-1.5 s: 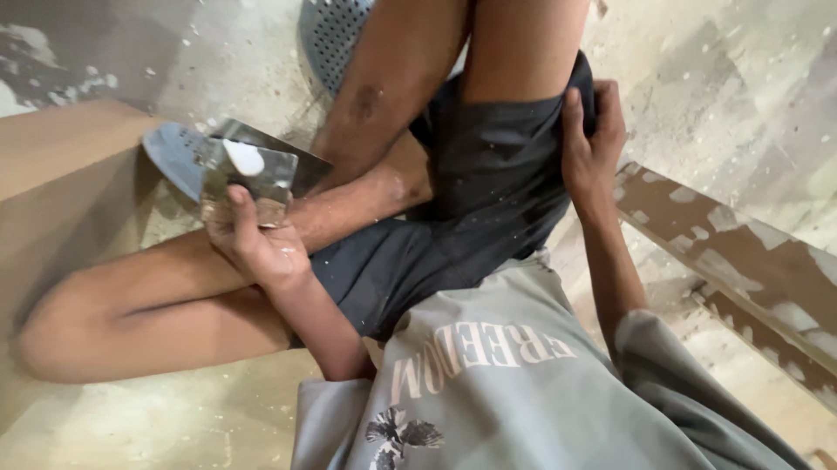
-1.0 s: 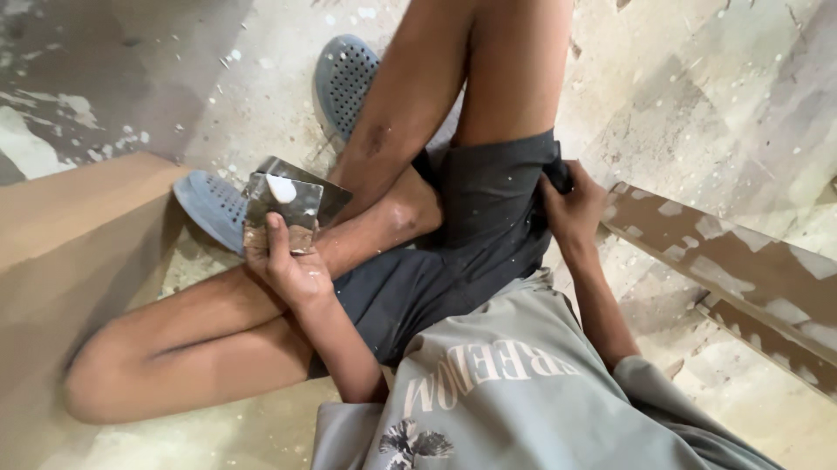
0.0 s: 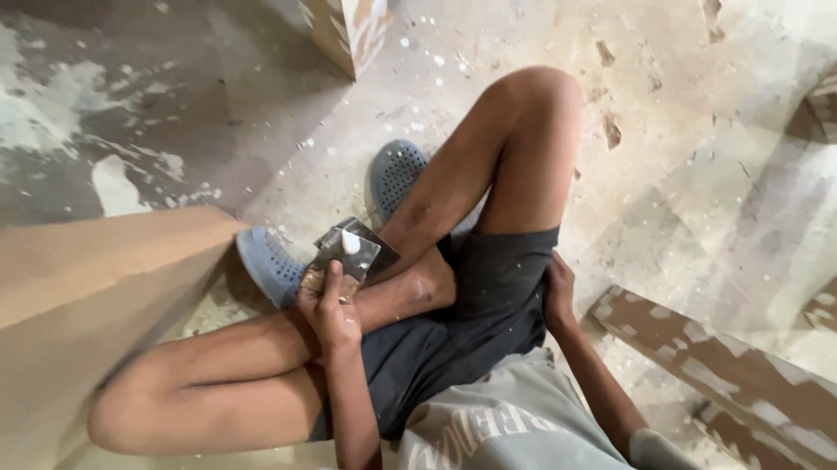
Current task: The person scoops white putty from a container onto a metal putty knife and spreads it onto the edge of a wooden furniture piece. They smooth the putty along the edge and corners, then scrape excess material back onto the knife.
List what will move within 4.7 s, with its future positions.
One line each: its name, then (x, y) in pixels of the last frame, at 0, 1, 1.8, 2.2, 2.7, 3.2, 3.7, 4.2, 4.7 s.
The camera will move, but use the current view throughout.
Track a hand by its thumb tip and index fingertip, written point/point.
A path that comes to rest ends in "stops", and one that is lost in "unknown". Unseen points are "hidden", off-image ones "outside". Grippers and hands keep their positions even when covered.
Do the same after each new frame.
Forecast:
metal blade with a blob of white putty: (343, 261) (373, 225) (352, 259) (334, 263) (364, 240) (385, 227) (334, 236) (307, 228) (254, 235)
flat metal putty scraper: (375, 251) (393, 212) (387, 251) (364, 254) (390, 222) (403, 197) (401, 199) (379, 209) (504, 7)
left hand: (336, 264)/(333, 254) (365, 221)/(367, 217) (346, 264)/(346, 259) (327, 266)/(324, 261) (357, 244)/(353, 243) (373, 234)/(363, 210) (335, 241)/(307, 221) (308, 236)/(291, 221) (250, 238)/(247, 233)
right hand: (550, 255)/(533, 249) (515, 230)/(492, 238) (549, 224)/(526, 225) (537, 240)/(527, 240) (570, 202)/(562, 203) (432, 217)/(416, 190) (423, 230)/(398, 219) (417, 214)/(394, 202) (493, 23)/outside

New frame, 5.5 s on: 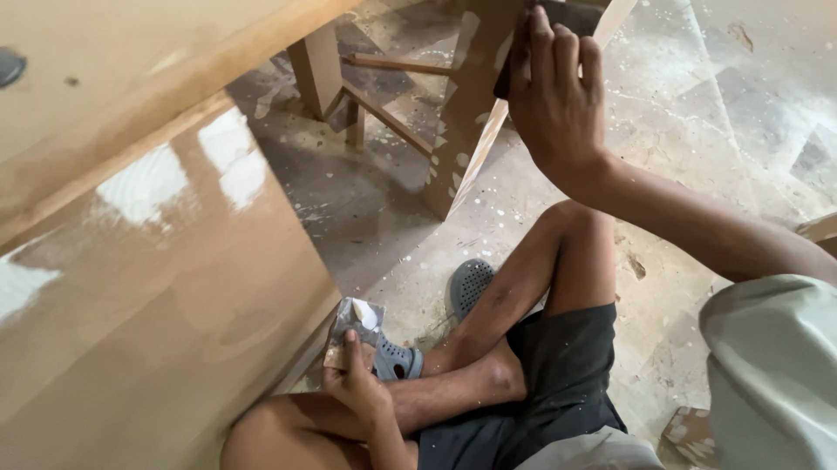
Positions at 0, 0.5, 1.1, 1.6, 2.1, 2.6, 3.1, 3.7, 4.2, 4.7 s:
metal blade with a blob of white putty: (354, 333) (371, 328) (371, 325) (374, 320) (379, 317) (415, 291) (410, 286) (415, 299) (440, 305) (443, 311)
flat metal putty scraper: (549, 39) (547, 44) (544, 51) outside outside (531, 103) (478, 187) (345, 237) (389, 242) (382, 270)
left hand: (352, 335)/(348, 331) (368, 328)/(372, 332) (367, 328)/(372, 327) (370, 321)/(375, 327) (376, 318)/(376, 314) (412, 281)/(399, 275) (408, 279)/(400, 274) (410, 294)/(400, 290) (432, 292)/(422, 286) (434, 292)/(418, 278)

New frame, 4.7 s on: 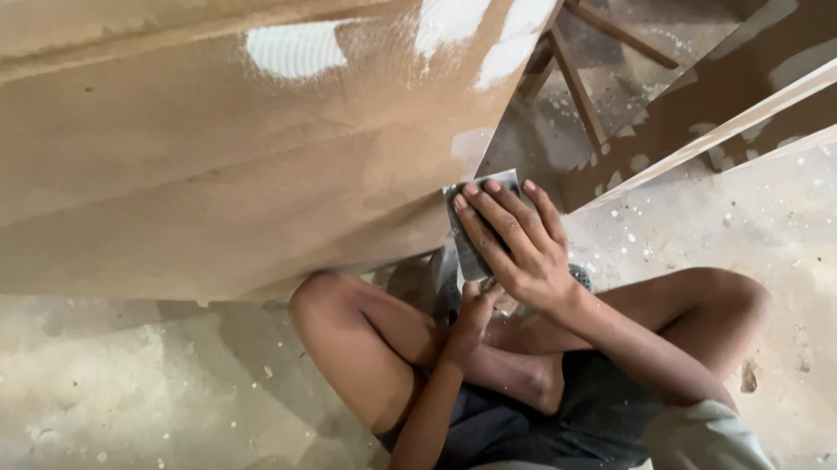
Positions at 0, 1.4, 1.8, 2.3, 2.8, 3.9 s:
metal blade with a blob of white putty: (504, 300) hidden (519, 277) hidden hidden (513, 284)
flat metal putty scraper: (487, 222) (483, 242) (459, 221) (487, 222) (467, 248) (453, 261)
left hand: (506, 279)/(499, 257) (491, 271)/(486, 249) (489, 277)/(495, 260) (499, 276)/(498, 255) (502, 284)/(495, 262) (499, 293)/(493, 267)
right hand: (468, 245)/(459, 194) (477, 237)/(482, 206) (458, 234)/(464, 183) (470, 239)/(466, 198) (468, 262)/(450, 226) (459, 269)/(446, 237)

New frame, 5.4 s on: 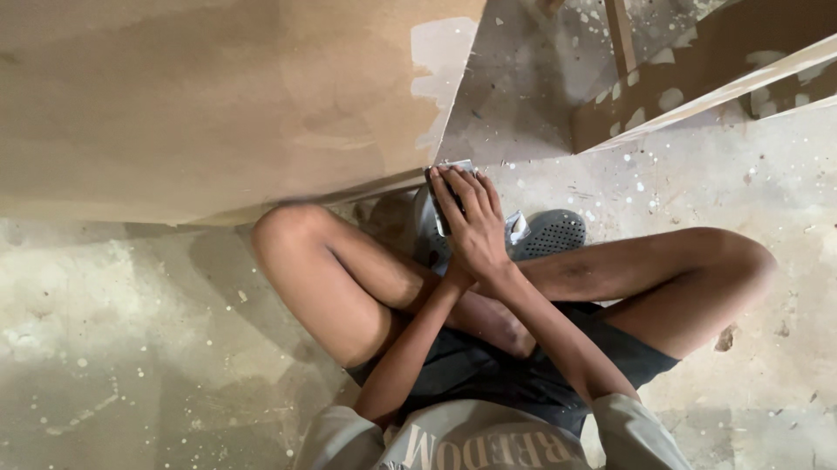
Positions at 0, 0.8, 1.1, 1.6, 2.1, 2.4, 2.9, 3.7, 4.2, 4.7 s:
metal blade with a blob of white putty: (515, 230) (506, 230) (508, 231) (498, 218) (498, 216) (491, 220) (492, 222) (493, 222) (501, 225) (503, 225)
flat metal putty scraper: (451, 196) (442, 196) (439, 191) (438, 190) (440, 183) (441, 186) (430, 191) (426, 195) (435, 195) (431, 189)
left hand: (497, 234)/(491, 207) (509, 233)/(495, 209) (506, 230)/(496, 204) (496, 224)/(492, 193) (492, 212)/(481, 191) (493, 220)/(483, 207) (491, 223)/(484, 208) (487, 224)/(479, 212) (495, 224)/(487, 212) (498, 223)/(490, 214)
right hand: (452, 210)/(436, 170) (443, 218)/(423, 181) (431, 206)/(409, 179) (433, 209)/(416, 171) (446, 193)/(439, 153) (436, 190)/(446, 159) (419, 196)/(435, 161) (417, 200)/(437, 168) (425, 203)/(448, 172) (423, 202)/(442, 155)

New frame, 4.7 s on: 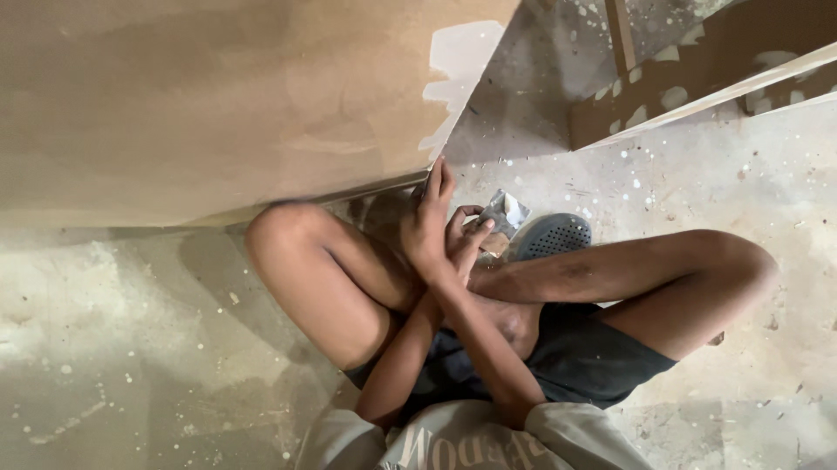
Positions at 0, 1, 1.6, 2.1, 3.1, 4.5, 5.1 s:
metal blade with a blob of white putty: (500, 222) (484, 211) (485, 228) (474, 228) (420, 221) stops
flat metal putty scraper: (428, 187) (505, 205) (566, 231) (547, 231) (525, 143) (540, 120) (543, 129)
left hand: (495, 220)/(486, 210) (477, 210)/(470, 199) (481, 232)/(479, 218) (465, 227)/(459, 217) (408, 217)/(403, 209) stops
right hand: (419, 200)/(439, 152) (507, 217)/(505, 184) (561, 240)/(565, 224) (553, 247)/(541, 225) (530, 116)/(532, 114) (556, 87)/(560, 86) (562, 97)/(563, 94)

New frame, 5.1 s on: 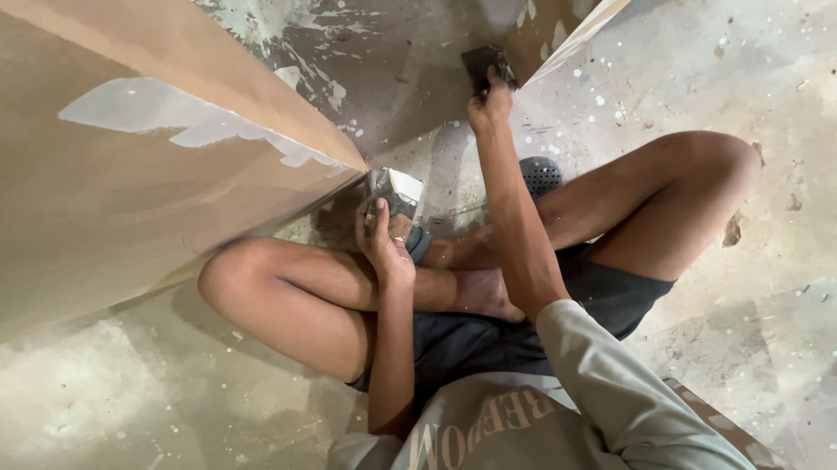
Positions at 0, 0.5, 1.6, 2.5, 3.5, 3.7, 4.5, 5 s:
flat metal putty scraper: (488, 69) (477, 75) (487, 84) (509, 121) (521, 122) (524, 116) (526, 121) (525, 108)
right hand: (495, 28)/(498, 23) (487, 36)/(494, 29) (496, 44)/(498, 40) (508, 99)/(511, 96) (515, 108)/(529, 91) (519, 94)/(532, 85) (529, 97)/(532, 91) (527, 84)/(524, 76)

